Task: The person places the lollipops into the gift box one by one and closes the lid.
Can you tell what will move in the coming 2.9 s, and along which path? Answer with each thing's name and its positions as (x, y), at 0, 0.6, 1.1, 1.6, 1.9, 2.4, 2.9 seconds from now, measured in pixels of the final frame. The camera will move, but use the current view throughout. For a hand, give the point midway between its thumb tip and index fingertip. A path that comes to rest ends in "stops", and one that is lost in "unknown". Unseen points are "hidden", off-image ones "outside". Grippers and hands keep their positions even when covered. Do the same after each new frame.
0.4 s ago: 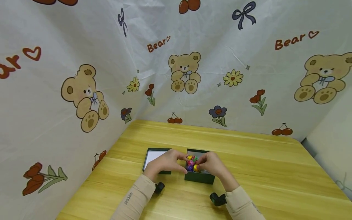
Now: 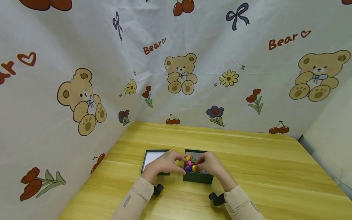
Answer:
dark green box lid with white lining: (156, 161) (156, 161) (157, 162) (158, 162) (163, 144) (189, 136) (201, 158)
left hand: (190, 167) (158, 158) (150, 165) (151, 163) (153, 139) (179, 136) (191, 166)
right hand: (198, 168) (169, 160) (165, 168) (165, 168) (175, 140) (204, 138) (214, 161)

